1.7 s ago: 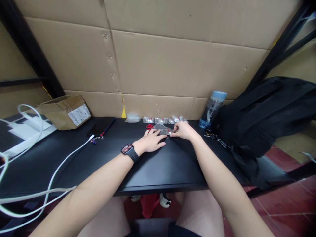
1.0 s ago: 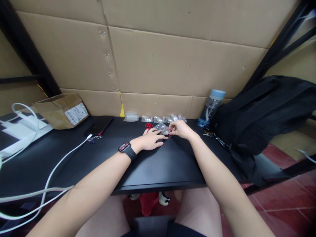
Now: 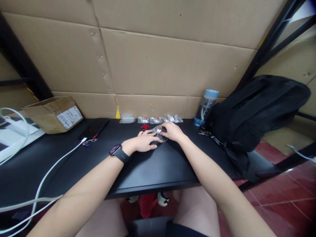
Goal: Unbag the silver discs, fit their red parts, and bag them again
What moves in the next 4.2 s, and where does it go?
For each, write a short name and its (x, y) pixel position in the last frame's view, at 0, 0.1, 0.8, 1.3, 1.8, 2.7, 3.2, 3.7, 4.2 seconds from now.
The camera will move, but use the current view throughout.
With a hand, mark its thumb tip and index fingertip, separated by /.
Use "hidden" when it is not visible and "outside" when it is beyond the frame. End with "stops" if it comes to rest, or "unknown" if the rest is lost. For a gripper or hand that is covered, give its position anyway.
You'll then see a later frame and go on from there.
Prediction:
clear plastic bag: (158, 132) (158, 132) (158, 135) (157, 132) (157, 133) (157, 130) (159, 125) (160, 120) (168, 118)
pair of silver discs with red parts: (159, 131) (159, 131) (158, 131) (158, 132) (158, 132) (158, 131) (160, 125) (161, 120) hidden
left hand: (156, 147)/(162, 143) (156, 147)/(162, 143) (152, 138)/(155, 133) (152, 133)/(150, 136) (155, 137)/(156, 130) (152, 133)/(152, 126) (138, 127)/(139, 123) (141, 131)/(144, 129) (149, 132)/(149, 133)
right hand: (161, 133)/(159, 129) (160, 133)/(158, 127) (167, 133)/(163, 130) (164, 133)/(166, 135) (161, 136)/(157, 132) (161, 131)/(162, 124) unknown

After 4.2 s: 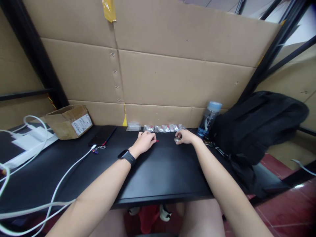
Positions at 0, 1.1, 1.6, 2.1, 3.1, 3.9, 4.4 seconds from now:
silver disc: (178, 138) (161, 135) (162, 136) (162, 146) stops
silver disc: hidden hidden hidden hidden (178, 138) (161, 133) (161, 134)
small red plastic part: hidden (154, 136) (160, 136) (162, 144) stops
left hand: (155, 141)/(155, 142) (159, 135)/(160, 135) (160, 134)/(161, 134) (157, 139)/(157, 136) (148, 139)/(148, 141) (159, 133)/(160, 135) (159, 134)/(160, 134)
right hand: (178, 145)/(176, 138) (160, 140)/(163, 133) (163, 135)/(163, 139) (164, 139)/(165, 142) (176, 143)/(176, 137) (161, 138)/(163, 130) (160, 139)/(163, 131)

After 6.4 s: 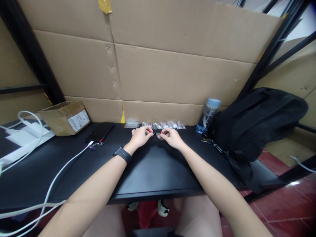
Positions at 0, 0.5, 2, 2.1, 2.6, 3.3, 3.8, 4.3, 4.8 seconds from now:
silver disc: (159, 136) (159, 136) (162, 132) (163, 132) (173, 128) (174, 134) (175, 142) (166, 142) (163, 138)
silver disc: (153, 135) (157, 135) (162, 132) (163, 132) (173, 128) (174, 134) (175, 142) (166, 142) (163, 138)
small red plastic part: (162, 133) (160, 135) (160, 133) (160, 133) (172, 129) (175, 133) (175, 142) (169, 141) hidden
clear plastic bag: hidden hidden (132, 119) (134, 122) (166, 142) (164, 140) stops
left hand: (153, 133)/(153, 134) (156, 136)/(156, 135) (134, 130)/(139, 124) (133, 126)/(138, 120) (160, 147)/(160, 149) (165, 156)/(167, 145) (165, 157)/(168, 148) stops
right hand: (161, 136)/(161, 136) (158, 134)/(159, 132) (161, 137)/(161, 130) (162, 137)/(161, 129) (168, 133)/(168, 126) (172, 142)/(171, 135) (174, 151)/(177, 146) (170, 147)/(170, 144) (166, 140)/(166, 137)

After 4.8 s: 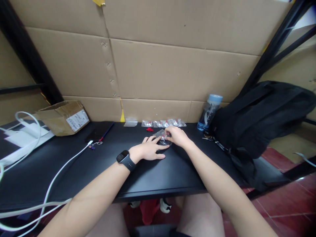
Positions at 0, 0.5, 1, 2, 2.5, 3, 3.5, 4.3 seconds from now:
silver disc: (163, 136) (161, 137) (162, 136) (160, 136) (160, 137) (160, 137) (156, 130) hidden
silver disc: (163, 136) (161, 137) (162, 136) (160, 136) (160, 137) (160, 137) (156, 130) hidden
clear plastic bag: (162, 137) (163, 140) (162, 140) (160, 136) (161, 135) (160, 138) (155, 130) (156, 125)
left hand: (165, 157)/(169, 148) (162, 145)/(161, 146) (156, 148)/(159, 141) (159, 135)/(155, 139) (160, 140)/(161, 129) (154, 135)/(157, 126) (152, 129)/(150, 122) (148, 127)/(150, 128)
right hand: (167, 139)/(166, 135) (166, 142)/(164, 139) (169, 140)/(166, 140) (165, 140)/(162, 135) (164, 137)/(161, 135) (164, 137)/(163, 132) (166, 134)/(165, 127) (176, 138)/(174, 133)

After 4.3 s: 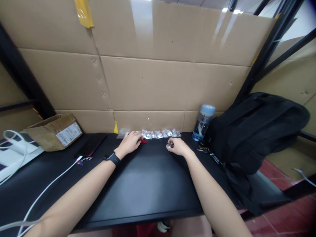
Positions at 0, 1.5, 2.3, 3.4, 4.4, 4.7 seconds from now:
silver disc: (170, 144) (147, 143) (146, 141) (147, 154) stops
small red plastic part: hidden (149, 142) (148, 141) (152, 155) stops
left hand: (141, 140)/(143, 140) (150, 143)/(150, 144) (149, 143)/(150, 143) (149, 153)/(151, 151) (141, 146)/(146, 141) (141, 145)/(145, 143)
right hand: (170, 150)/(168, 145) (150, 149)/(152, 138) (149, 148)/(152, 143) (153, 153)/(153, 155) (169, 146)/(167, 146) (166, 146)/(165, 145)

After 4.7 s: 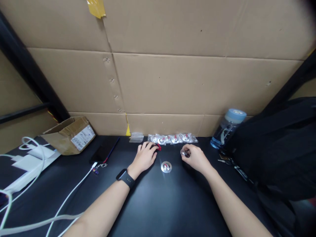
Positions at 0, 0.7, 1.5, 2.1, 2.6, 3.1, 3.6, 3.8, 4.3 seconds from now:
silver disc: (166, 167) (166, 167) (166, 167) (166, 167) (166, 167) (166, 167) (166, 160) stops
silver disc: (185, 153) (173, 156) (168, 156) (168, 155) (167, 157) (161, 161) (162, 157) (164, 157) (165, 160)
small red plastic part: (167, 166) (167, 166) hidden hidden hidden hidden (170, 157) (171, 155) (170, 158)
small red plastic part: (159, 148) (160, 153) (164, 155) (165, 156) (167, 158) (166, 158) (158, 153) (160, 154) (162, 157)
left hand: (157, 152)/(160, 150) (162, 154)/(162, 154) (168, 155)/(169, 157) (167, 156)/(168, 157) (165, 154)/(165, 152) (165, 160)/(165, 160) (159, 155)/(160, 155) (162, 156)/(162, 156) (165, 158)/(164, 158)
right hand: (184, 155)/(183, 153) (173, 160)/(174, 148) (169, 163)/(171, 155) (168, 162)/(171, 155) (170, 158)/(169, 159) (169, 162)/(168, 159) (169, 160)/(169, 161) (169, 156)/(170, 157) (168, 158)/(167, 152)

